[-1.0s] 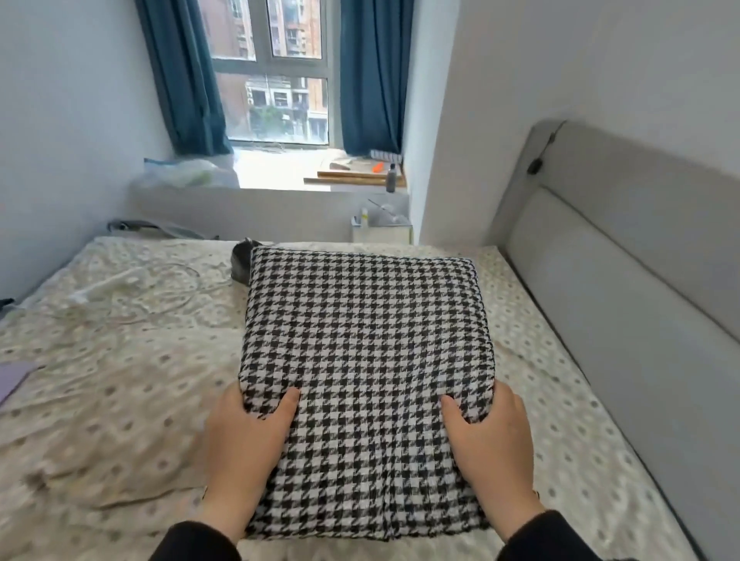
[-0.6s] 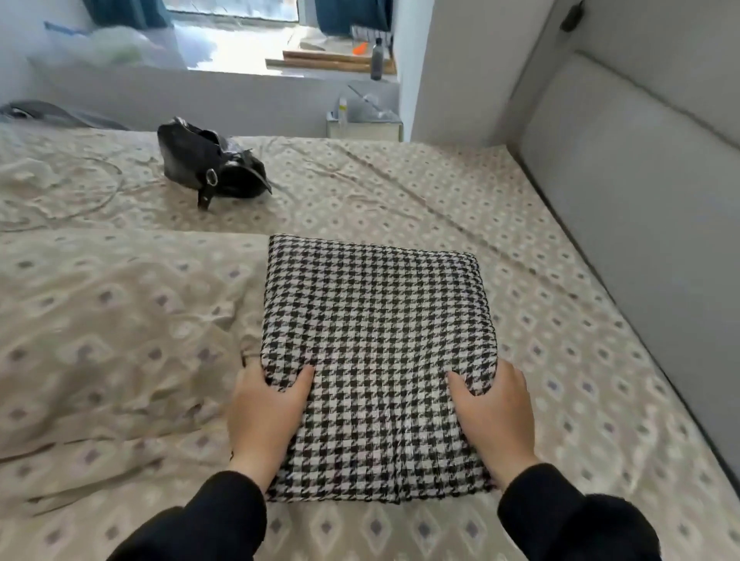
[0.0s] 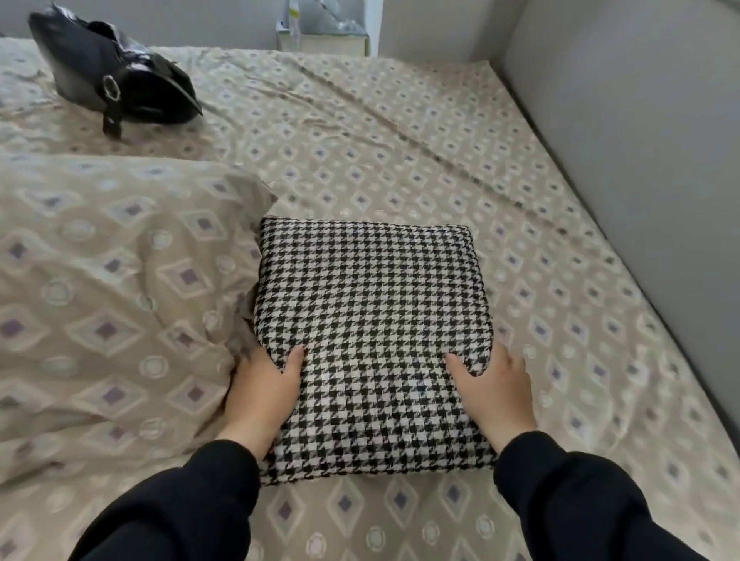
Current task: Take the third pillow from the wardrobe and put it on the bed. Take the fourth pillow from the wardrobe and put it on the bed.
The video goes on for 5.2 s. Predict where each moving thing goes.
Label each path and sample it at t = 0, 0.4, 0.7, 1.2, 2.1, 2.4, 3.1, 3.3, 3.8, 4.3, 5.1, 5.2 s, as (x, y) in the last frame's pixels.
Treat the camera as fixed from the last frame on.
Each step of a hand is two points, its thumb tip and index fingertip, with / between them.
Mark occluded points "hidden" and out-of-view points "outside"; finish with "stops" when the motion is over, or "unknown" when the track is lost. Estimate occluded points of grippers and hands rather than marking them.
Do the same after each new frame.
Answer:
left hand: (298, 345)/(271, 345) (332, 362)/(298, 319) (345, 350)/(302, 301) unknown
right hand: (450, 354)/(484, 339) (414, 370)/(440, 328) (432, 365)/(459, 317) unknown

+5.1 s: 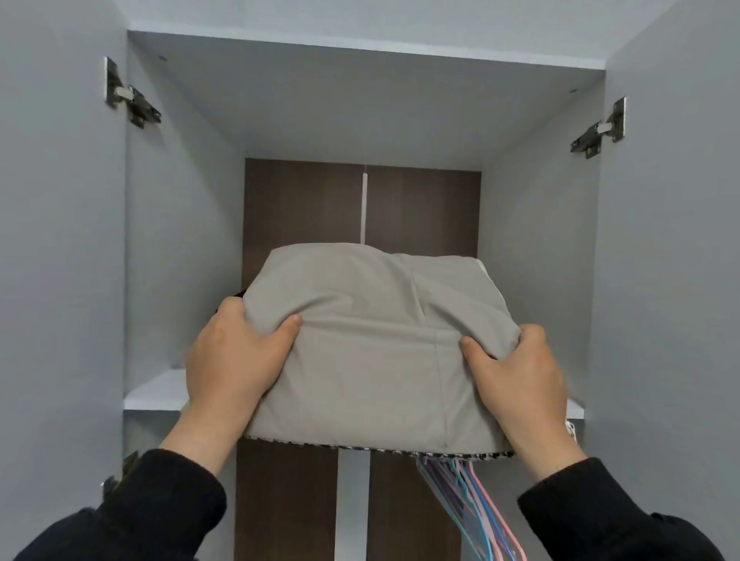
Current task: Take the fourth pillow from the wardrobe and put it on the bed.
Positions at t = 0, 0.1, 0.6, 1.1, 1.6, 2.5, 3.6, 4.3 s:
gray pillow with houndstooth edge: (379, 349) (371, 360) (259, 517) hidden hidden hidden hidden hidden
left hand: (298, 311)/(257, 319) (274, 321)/(228, 330) unknown
right hand: (468, 336)/(507, 340) (463, 345)/(504, 347) (409, 435)/(458, 417) unknown

